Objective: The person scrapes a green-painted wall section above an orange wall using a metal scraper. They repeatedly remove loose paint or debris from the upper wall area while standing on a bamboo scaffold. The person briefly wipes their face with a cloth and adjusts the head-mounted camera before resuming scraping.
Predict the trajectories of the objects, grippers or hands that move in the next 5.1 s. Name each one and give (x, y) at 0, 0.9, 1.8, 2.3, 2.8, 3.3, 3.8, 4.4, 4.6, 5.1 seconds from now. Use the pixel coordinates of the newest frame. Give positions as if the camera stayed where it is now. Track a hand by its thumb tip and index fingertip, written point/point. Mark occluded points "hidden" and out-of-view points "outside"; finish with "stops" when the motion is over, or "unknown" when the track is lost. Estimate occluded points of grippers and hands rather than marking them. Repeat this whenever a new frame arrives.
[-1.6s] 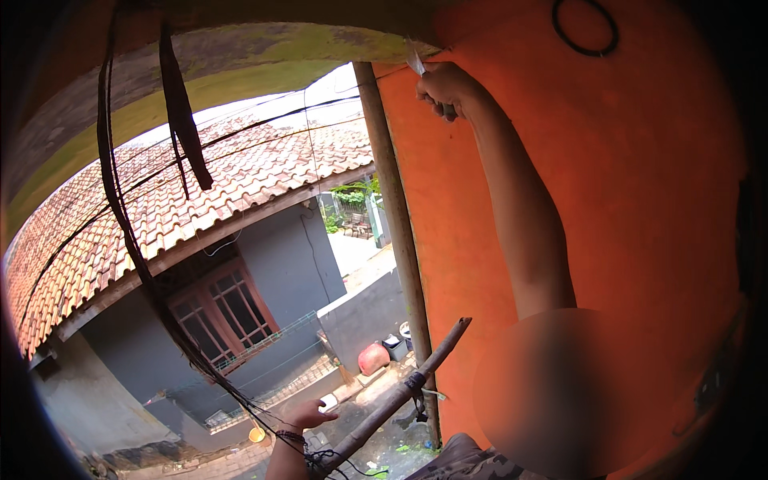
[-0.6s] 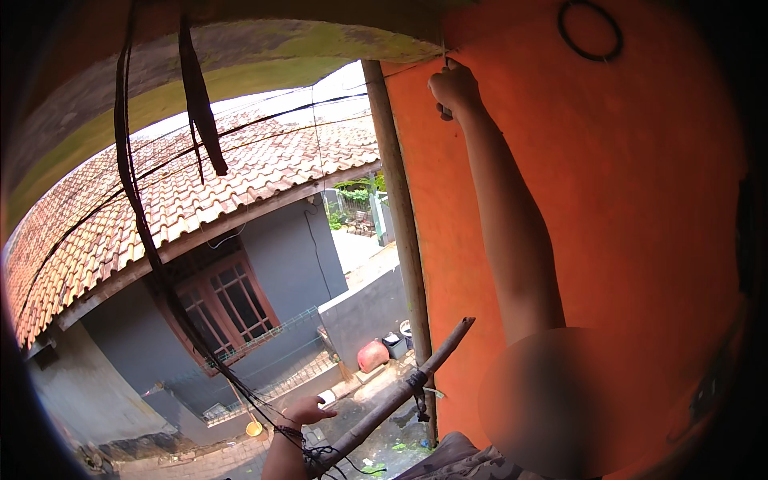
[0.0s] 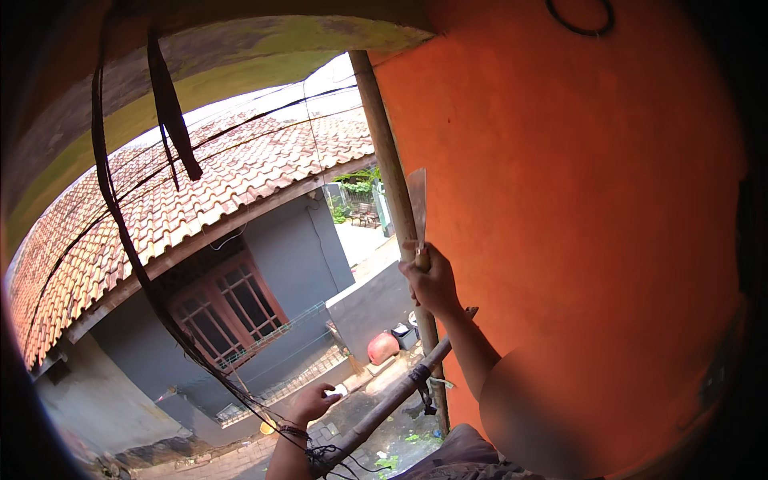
metal scraper: (419, 216) (346, 378) (337, 387) (345, 383) (349, 379) (344, 382) (348, 376) (376, 293) (418, 142) (384, 66)
left hand: (342, 395)/(333, 389) (308, 368)/(315, 368) (303, 367)/(309, 379) (305, 365)/(307, 380) (132, 348)/(134, 350) (251, 21)/outside (256, 25)/outside (261, 22)/outside (244, 22)/outside (232, 25)/outside
right hand: (408, 264)/(410, 247) (373, 390)/(374, 378) (369, 395)/(369, 381) (376, 392)/(379, 379) (377, 388)/(384, 375) (374, 392)/(377, 379) (378, 389)/(382, 378) (387, 322)/(391, 319) (419, 176)/(414, 170) (387, 87)/(386, 94)

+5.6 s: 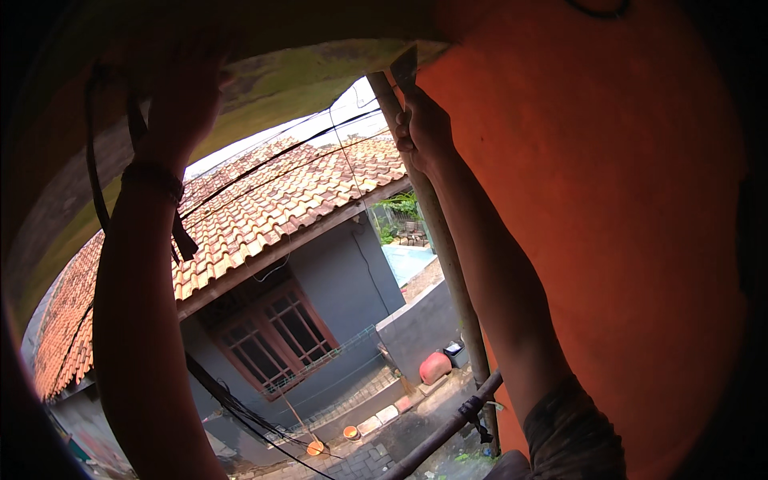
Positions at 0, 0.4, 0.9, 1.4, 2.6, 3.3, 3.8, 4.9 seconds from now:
metal scraper: (406, 74) (395, 76) (385, 88) (400, 68) (430, 74) (420, 58) (433, 53) (423, 64)
left hand: (222, 70)/(230, 33) (221, 75)/(225, 41) (224, 67)/(233, 30) (224, 67)/(232, 31) (213, 69)/(215, 40) (220, 65)/(224, 32) (220, 66)/(223, 31) (201, 75)/(204, 45)
right hand: (402, 94)/(399, 101) (394, 100)/(393, 108) (400, 96)/(392, 110) (401, 93)/(393, 89) (435, 99)/(429, 89) (387, 60)/(386, 74) (400, 55)/(396, 64) (390, 68)/(390, 69)

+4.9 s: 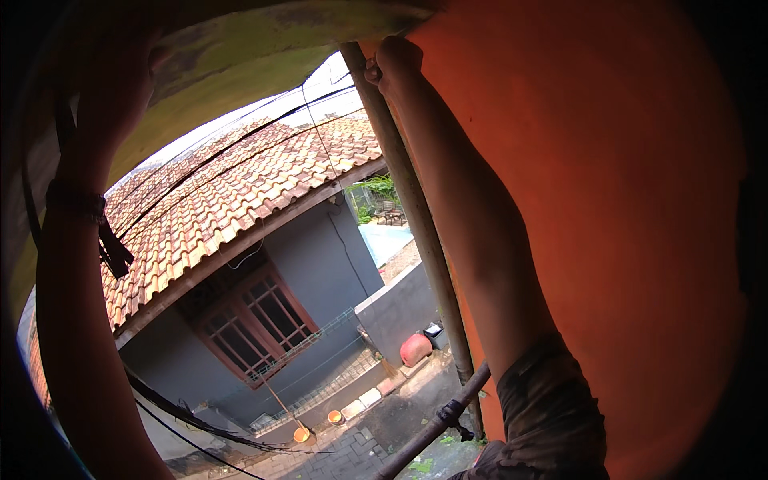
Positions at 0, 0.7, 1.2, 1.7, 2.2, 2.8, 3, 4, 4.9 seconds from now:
metal scraper: (402, 31) (427, 36) (428, 37) (414, 47) (402, 42) (384, 51) (377, 43) (312, 105) (257, 97)
left hand: (146, 54)/(150, 21) (171, 49)/outside (168, 49)/outside (171, 48)/outside (170, 52)/(171, 2) (171, 49)/outside (164, 51)/outside (135, 147)/(139, 124) (255, 460)/(254, 469)
right hand: (364, 36)/(364, 37) (414, 54)/(415, 47) (413, 60)/(414, 59) (407, 63)/(401, 66) (388, 60)/(384, 63) (369, 72)/(379, 76) (351, 80)/(360, 75) (301, 137)/(308, 113) (256, 149)/(262, 119)

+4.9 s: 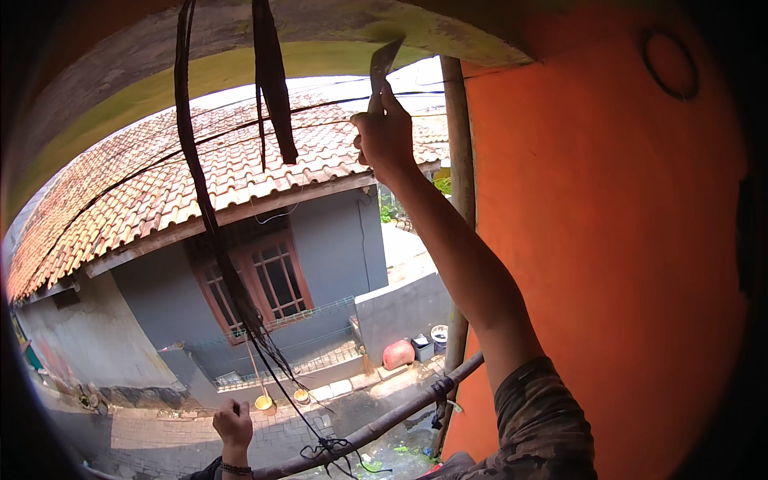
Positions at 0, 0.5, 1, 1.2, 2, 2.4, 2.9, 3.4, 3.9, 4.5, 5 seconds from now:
metal scraper: (382, 70) (390, 83) (327, 368) (299, 398) (296, 414) (315, 377) (329, 384) (336, 398) (336, 396) (333, 398) (330, 395)
left hand: (242, 399)/(238, 409) (265, 396)/(260, 402) (270, 400)/(257, 396) (228, 378)/(253, 385) (261, 390)/(269, 402) (236, 394)/(243, 401) unknown
right hand: (368, 110)/(377, 88) (334, 142)/(345, 119) (346, 392)/(349, 376) (332, 415)/(326, 397) (331, 429)/(323, 410) (345, 401)/(347, 390) (356, 402)/(360, 393) (360, 413)/(365, 396) stops

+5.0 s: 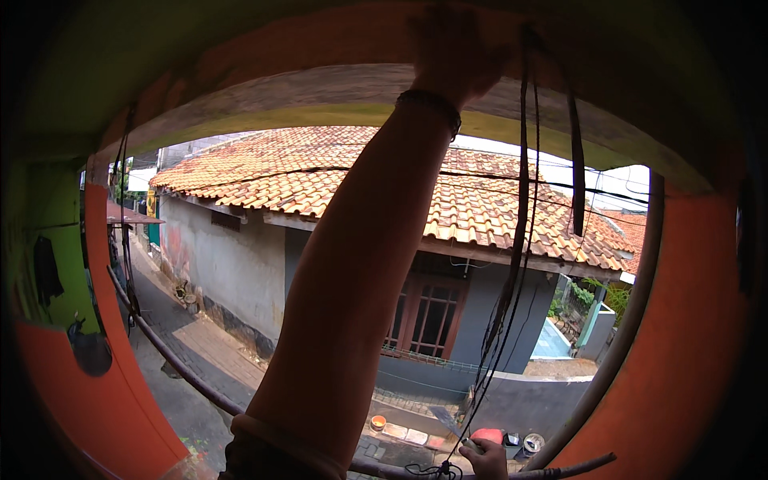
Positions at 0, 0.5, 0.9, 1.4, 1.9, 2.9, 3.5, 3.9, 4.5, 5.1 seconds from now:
metal scraper: (451, 425) (455, 427) (457, 429) (458, 427) (462, 429) (461, 429) (463, 431) (472, 427) (455, 423) (465, 426)
left hand: (505, 43)/(462, 6) (505, 41)/(459, 1) (503, 41)/(453, 2) (503, 37)/(462, 5) (501, 36)/(451, 5) (498, 38)/(471, 9) (476, 51)/(466, 33) (391, 322)/(378, 330) (283, 386)/(280, 387) (296, 392)/(288, 402)
right hand: (463, 449)/(471, 439) (466, 451)/(475, 440) (467, 450)/(476, 440) (470, 450)/(477, 440) (469, 451)/(476, 442) (468, 450)/(475, 447) (471, 452)/(478, 445) (486, 452)/(488, 447) (470, 444)/(472, 440) (475, 448)/(479, 443)

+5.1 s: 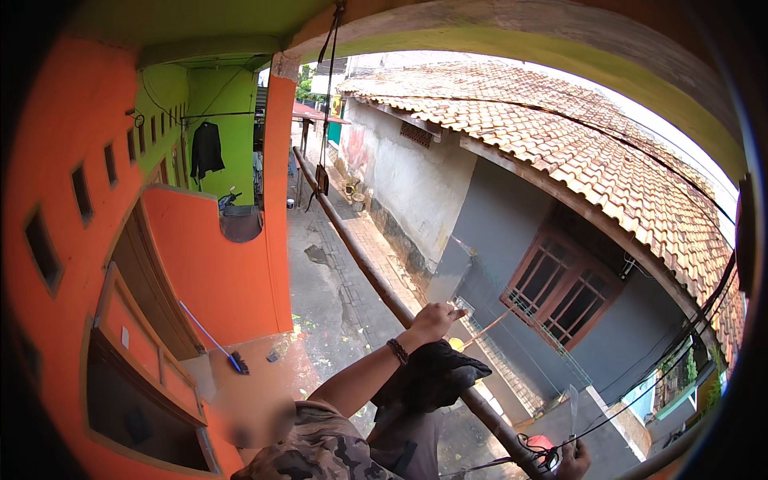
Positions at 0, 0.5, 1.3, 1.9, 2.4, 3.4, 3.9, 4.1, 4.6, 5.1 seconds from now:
metal scraper: (574, 418) (567, 412) (569, 396) (587, 411) (593, 453) (569, 392) (546, 347) (492, 329) (367, 276) (395, 302)
left hand: (465, 314)/(449, 321) (449, 298)/(442, 299) (537, 390)/(528, 390) (533, 404)/(527, 403) (540, 395)/(531, 397) (543, 416)/(537, 427) (531, 402)/(525, 416) (484, 356)/(484, 371) (391, 315)/(375, 319) (398, 337)/(396, 340)
right hand: (567, 443)/(570, 441) (558, 432)/(566, 428) (560, 425)/(563, 420) (577, 427)/(574, 424) (584, 462)/(592, 458) (534, 461)/(558, 456) (498, 425)/(528, 411) (486, 433)/(522, 409) (436, 370)/(459, 345) (468, 362)/(476, 353)

